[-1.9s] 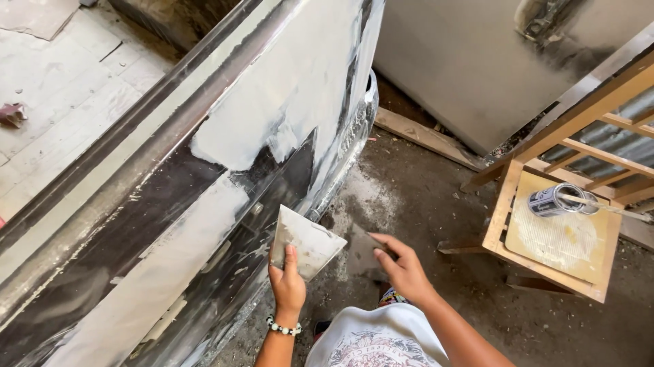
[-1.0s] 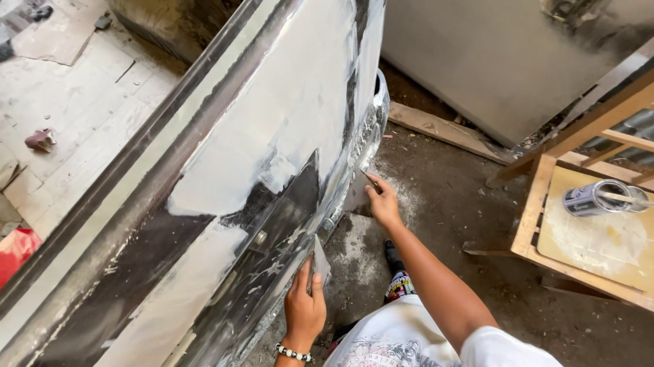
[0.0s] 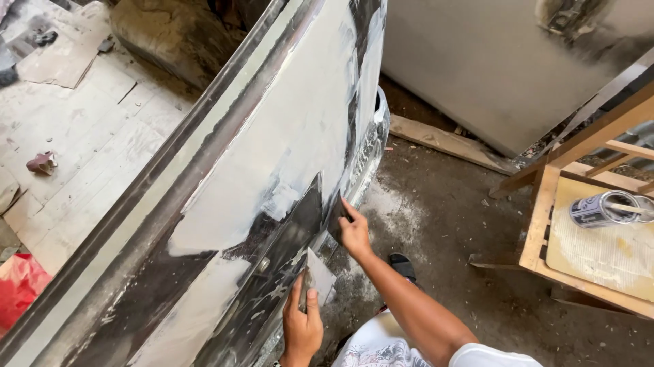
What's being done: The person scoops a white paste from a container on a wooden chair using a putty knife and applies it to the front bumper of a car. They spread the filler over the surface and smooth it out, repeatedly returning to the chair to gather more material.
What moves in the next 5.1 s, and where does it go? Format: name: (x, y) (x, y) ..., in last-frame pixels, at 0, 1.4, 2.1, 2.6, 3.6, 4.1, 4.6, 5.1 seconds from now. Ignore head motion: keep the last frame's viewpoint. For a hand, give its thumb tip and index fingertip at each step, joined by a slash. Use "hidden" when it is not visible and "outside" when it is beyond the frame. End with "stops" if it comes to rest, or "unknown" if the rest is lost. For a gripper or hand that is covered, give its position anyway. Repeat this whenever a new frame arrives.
triangular metal putty scraper: (319, 275) (319, 279) (318, 269) (321, 267) (326, 261) (318, 260) (320, 268) (315, 286)
triangular metal putty scraper: (336, 216) (334, 220) (351, 196) (340, 201) (351, 195) (355, 201) (349, 197) (357, 205)
left hand: (311, 289)/(304, 271) (311, 291)/(304, 274) (311, 281)/(307, 267) (313, 278)/(307, 262) (317, 271)/(308, 256) (310, 271)/(306, 256) (312, 281)/(307, 265) (306, 297)/(300, 280)
right hand: (341, 222)/(341, 199) (341, 223)/(338, 203) (357, 196)/(354, 179) (345, 208)/(343, 186) (355, 194)/(353, 176) (363, 210)/(356, 190) (354, 200)/(349, 180) (365, 207)/(360, 190)

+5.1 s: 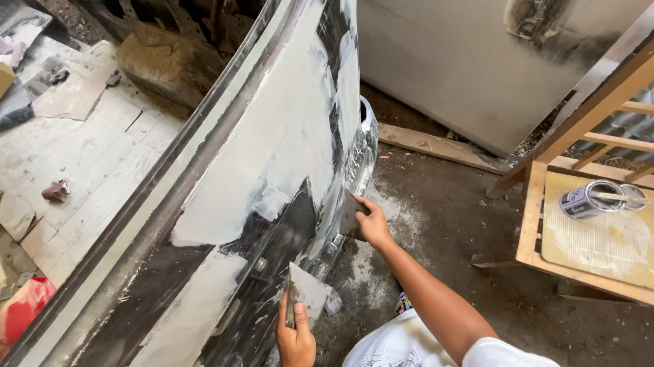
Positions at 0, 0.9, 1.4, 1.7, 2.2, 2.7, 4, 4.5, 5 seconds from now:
triangular metal putty scraper: (308, 292) (312, 291) (312, 291) (300, 310) (316, 347) outside outside outside outside
triangular metal putty scraper: (349, 213) (343, 214) (329, 223) (331, 268) (374, 321) (412, 357) outside outside outside
left hand: (299, 303)/(293, 287) (302, 301)/(297, 287) (301, 302)/(296, 284) (283, 322)/(289, 305) (298, 355)/(297, 333) outside/(348, 359) outside outside outside
right hand: (357, 214)/(352, 198) (349, 215)/(346, 199) (339, 228)/(333, 209) (341, 270)/(329, 250) (393, 332)/(381, 301) outside/(407, 347) outside outside outside

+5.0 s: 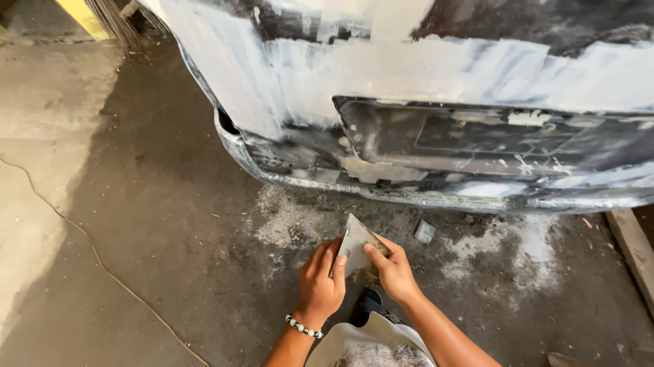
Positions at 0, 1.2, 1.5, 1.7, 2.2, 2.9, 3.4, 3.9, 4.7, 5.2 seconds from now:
triangular metal putty scraper: (339, 255) (292, 144) (299, 146) (300, 144) (300, 144) (296, 145) (296, 148) (294, 148) (299, 154) (304, 158)
triangular metal putty scraper: (358, 245) (337, 196) (335, 197) (339, 192) (336, 180) (330, 195) (330, 186) (330, 178) (342, 193) (342, 184)
left hand: (342, 254)/(342, 238) (278, 146)/(292, 141) (283, 147)/(298, 142) (285, 145)/(300, 141) (285, 144)/(300, 141) (281, 145)/(297, 141) (281, 147)/(296, 144) (280, 146)/(295, 144) (286, 151)/(298, 149) (289, 154)/(302, 153)
right hand: (365, 245)/(359, 234) (344, 201)/(348, 197) (342, 196)/(347, 192) (341, 193)/(346, 188) (334, 182)/(342, 178) (335, 199)/(339, 196) (331, 188)/(336, 183) (332, 183)/(340, 178) (348, 197)/(353, 193) (345, 187)/(353, 183)

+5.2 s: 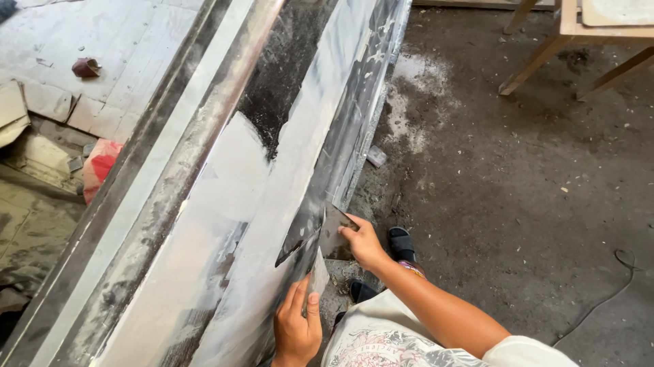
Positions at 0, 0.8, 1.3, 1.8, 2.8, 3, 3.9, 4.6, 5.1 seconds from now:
triangular metal putty scraper: (319, 274) (317, 287) (325, 287) (340, 262) (327, 277) (325, 274) (331, 259) (332, 250) (338, 248)
triangular metal putty scraper: (335, 229) (335, 234) (354, 237) (375, 296) (351, 223) (343, 218) (346, 215) (342, 212) (350, 209)
left hand: (313, 292)/(310, 275) (311, 304)/(307, 287) (310, 296)/(314, 287) (309, 262)/(327, 253) (324, 296)/(321, 277) (323, 293)/(319, 275) (327, 277)/(323, 262) (327, 265)/(325, 253) (331, 264)/(327, 253)
right hand: (341, 227)/(336, 216) (341, 229)/(336, 223) (364, 239)/(356, 229) (393, 298)/(379, 278) (358, 217)/(354, 211) (350, 216)/(346, 210) (352, 211)/(349, 206) (345, 212)/(342, 203) (356, 206)/(352, 198)

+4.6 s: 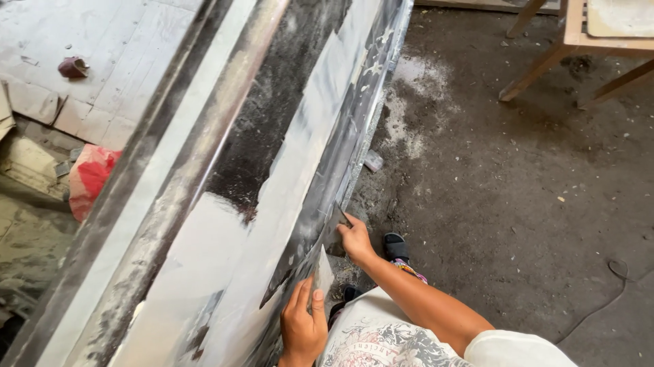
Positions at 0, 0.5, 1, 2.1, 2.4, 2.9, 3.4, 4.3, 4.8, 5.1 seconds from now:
triangular metal putty scraper: (323, 272) (328, 270) (329, 251) (337, 238) (338, 229) (336, 228) (345, 217) (341, 212) (336, 221) (335, 226)
triangular metal putty scraper: (335, 224) (343, 220) (340, 217) (343, 211) (342, 210) (348, 203) (344, 202) (344, 202) (344, 184) (377, 200)
left hand: (317, 289)/(316, 275) (321, 288)/(317, 274) (328, 269)/(323, 254) (336, 258)/(330, 237) (338, 248)/(332, 228) (335, 246)/(327, 227) (344, 236)/(337, 217) (341, 227)/(332, 210) (333, 231)/(329, 222) (316, 233)/(319, 226)
right hand: (338, 225)/(335, 214) (349, 217)/(346, 208) (344, 215)/(340, 207) (348, 210)/(347, 202) (346, 211)/(344, 200) (353, 200)/(351, 193) (346, 205)/(344, 196) (351, 198)/(352, 189) (353, 186)/(344, 177) (388, 196)/(372, 187)

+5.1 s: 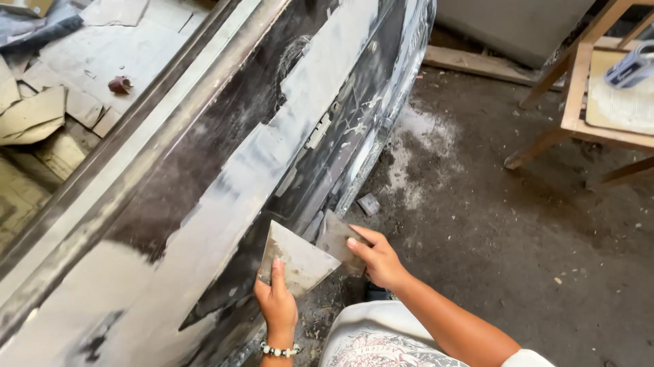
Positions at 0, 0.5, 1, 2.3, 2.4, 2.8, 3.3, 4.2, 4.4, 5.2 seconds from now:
triangular metal putty scraper: (296, 259) (344, 288) (462, 279) (601, 71) (586, 65) (554, 64) (543, 71) (533, 79) (533, 80) (538, 69)
triangular metal putty scraper: (340, 242) (394, 309) (551, 259) outside outside (593, 47) (563, 88) (571, 96) (573, 100) (568, 94)
left hand: (276, 262)/(282, 255) (318, 296)/(320, 282) (442, 280)/(441, 267) (592, 55)/(586, 66) (580, 51)/(571, 64) (550, 52)/(545, 63) (537, 59)/(532, 70) (529, 67)/(524, 76) (527, 68)/(523, 77) (536, 66)/(535, 71)
right hand: (351, 240)/(340, 228) (400, 301)/(383, 284) (570, 245)/(560, 238) outside (653, 80)/(650, 53) (598, 61)/(594, 46) (569, 80)/(566, 85) (579, 86)/(575, 91) (581, 90)/(576, 97) (575, 86)/(576, 88)

